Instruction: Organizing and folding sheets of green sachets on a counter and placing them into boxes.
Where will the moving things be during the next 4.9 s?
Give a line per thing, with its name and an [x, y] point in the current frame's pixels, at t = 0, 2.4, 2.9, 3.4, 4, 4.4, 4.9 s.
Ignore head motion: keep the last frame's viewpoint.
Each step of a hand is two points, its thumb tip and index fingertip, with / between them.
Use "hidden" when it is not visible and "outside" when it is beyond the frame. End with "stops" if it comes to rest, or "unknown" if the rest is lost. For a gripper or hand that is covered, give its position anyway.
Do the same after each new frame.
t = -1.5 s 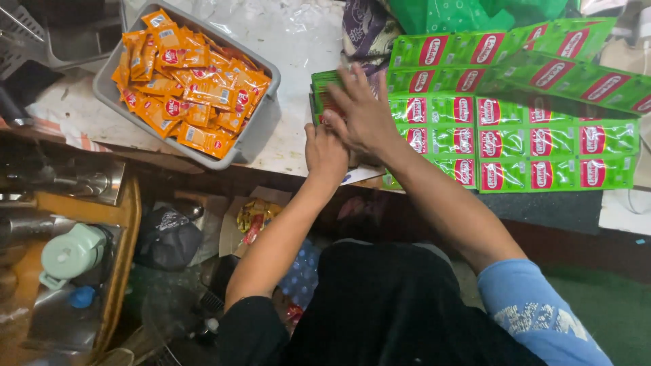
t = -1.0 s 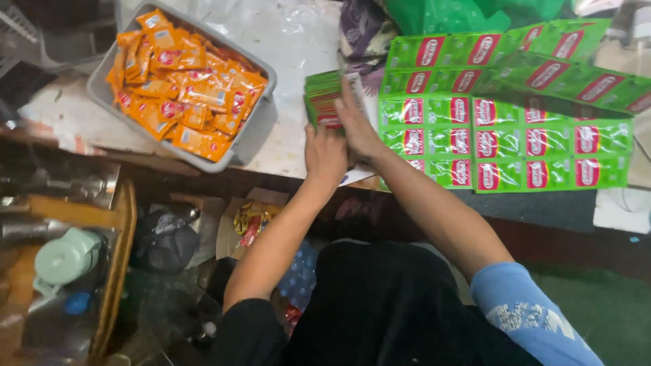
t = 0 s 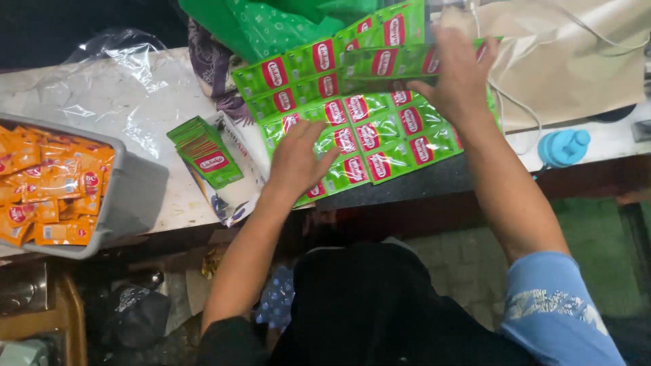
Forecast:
large green sachet sheet: [407, 86] outside outside outside outside outside outside
left hand: [337, 149]/[327, 124] outside outside outside outside outside outside

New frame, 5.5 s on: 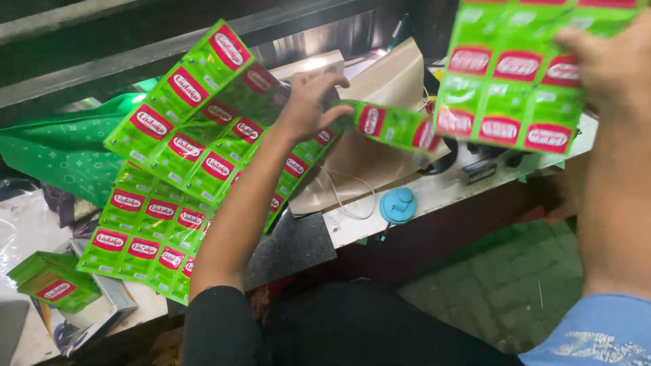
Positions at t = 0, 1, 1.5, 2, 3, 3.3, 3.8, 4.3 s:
large green sachet sheet: [209, 127] [224, 161] stops
green sachet strip: [514, 81] [405, 133] [263, 201] [240, 220] [237, 213] [237, 221] [273, 208] [301, 184]
green sachet strip: hidden hidden hidden hidden hidden hidden [149, 190] [186, 182]
left hand: [352, 111]/[346, 88] [351, 145]/[355, 137] [233, 194]/[219, 189] [208, 192]/[198, 187] [207, 194]/[210, 188] [219, 197]/[215, 196] [163, 172]/[161, 177] [199, 193]/[180, 172]
right hand: [556, 31]/[573, 22] [416, 142]/[415, 121] [270, 223]/[273, 207] [258, 238]/[258, 219] [251, 213]/[242, 207] [240, 215]/[239, 203] [276, 228]/[274, 201] [301, 201]/[306, 175]

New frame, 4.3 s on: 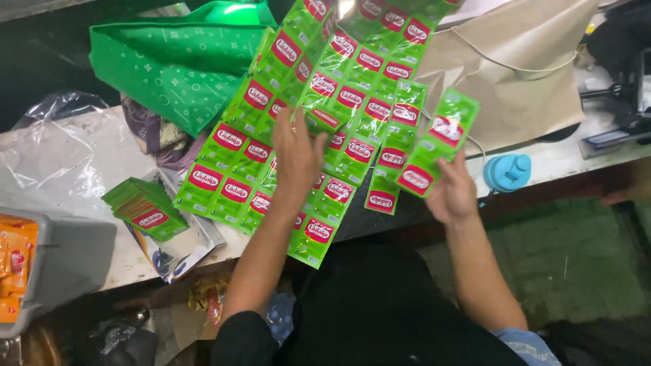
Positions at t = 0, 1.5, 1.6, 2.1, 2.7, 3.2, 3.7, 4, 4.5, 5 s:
green sachet strip: [439, 140] [395, 183] [402, 181] [382, 212] [371, 204] [384, 197] [376, 212] [347, 212] [137, 239] [153, 227]
green sachet strip: [323, 124] [315, 141] stops
left hand: [322, 137]/[305, 110] [345, 168]/[354, 169] [338, 163]/[346, 162] [398, 217]/[403, 189] [359, 188]/[358, 192] [336, 168]/[341, 172] [389, 213]/[381, 182] [339, 216]/[342, 192] [135, 258]/[143, 247] [142, 235]/[138, 222]
right hand: [438, 160]/[445, 130] [389, 176]/[384, 171] [394, 171]/[390, 164] [372, 177]/[363, 185] [373, 207]/[364, 208] [380, 189]/[372, 196] [382, 180]/[364, 199] [357, 222]/[344, 222] [334, 234]/[315, 215] [401, 158]/[401, 142]

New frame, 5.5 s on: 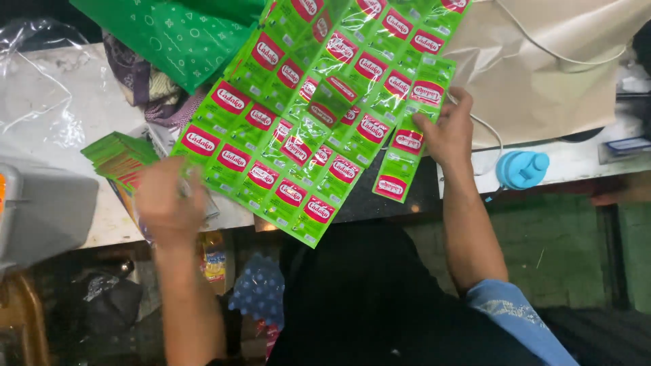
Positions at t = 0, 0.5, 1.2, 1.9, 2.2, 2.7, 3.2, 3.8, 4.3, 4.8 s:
green sachet strip: [412, 134] [396, 155] [385, 195] [402, 189] [395, 201] [380, 190] [385, 186] [377, 185] [354, 197] [158, 198]
left hand: [194, 169]/[191, 161] [394, 152]/[400, 135] [381, 177]/[392, 178] [402, 197]/[398, 178] [404, 221]/[411, 162] [368, 180]/[370, 175] [353, 165]/[352, 162] [396, 206]/[388, 139] [335, 197]/[342, 184] [137, 213]/[148, 201]
right hand: [415, 117]/[447, 95] [451, 141]/[437, 126] [385, 189]/[384, 188] [392, 147]/[388, 172] [390, 179]/[374, 191] [388, 195]/[374, 198] [387, 179]/[371, 188] [383, 183]/[363, 185] [366, 209]/[347, 190] [286, 231]/[274, 217]

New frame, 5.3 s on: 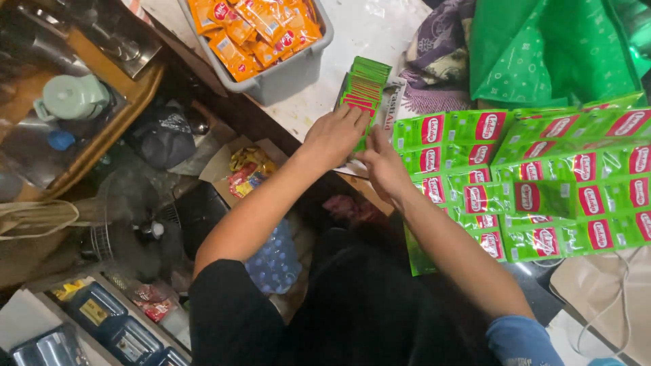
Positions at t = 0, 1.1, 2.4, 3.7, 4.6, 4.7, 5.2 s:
green sachet strip: [531, 197] [531, 197] [504, 264] [570, 306] [496, 282] [495, 283] [492, 278]
left hand: [355, 133]/[364, 120] [361, 126]/[390, 94] [547, 268]/[549, 261] [558, 229]/[558, 220] [547, 269]/[541, 268] [536, 268]/[534, 267] [540, 270]/[532, 270]
right hand: [349, 154]/[372, 121] [569, 224]/[620, 177] [540, 279]/[537, 274] [587, 294]/[587, 293] [525, 295]/[504, 285] [523, 295]/[502, 285] [522, 277]/[503, 265]

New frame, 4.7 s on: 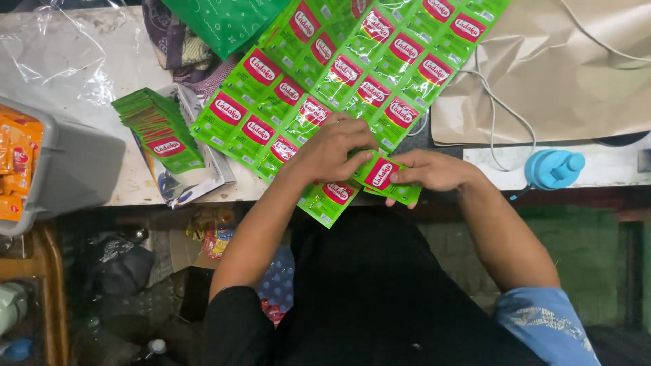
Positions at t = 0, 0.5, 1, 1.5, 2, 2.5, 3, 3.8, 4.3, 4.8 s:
green sachet strip: [387, 178] [383, 175] [383, 174] [383, 174] [381, 174] [393, 171] [339, 165] [169, 152] [172, 153] [168, 165]
left hand: [371, 152]/[376, 151] [375, 151]/[375, 154] [375, 146]/[376, 152] [373, 147]/[374, 153] [370, 145]/[371, 151] [387, 163]/[388, 159] [341, 191]/[333, 143] [162, 156]/[156, 133] [198, 154]/[113, 139] [176, 154]/[105, 146]
right hand: [388, 179]/[374, 182] [382, 163]/[368, 164] [383, 159]/[369, 162] [382, 160]/[369, 166] [381, 159]/[367, 162] [389, 139]/[377, 152] [345, 179]/[342, 177] [321, 197]/[308, 188] [333, 196]/[322, 188] [387, 151]/[384, 143]

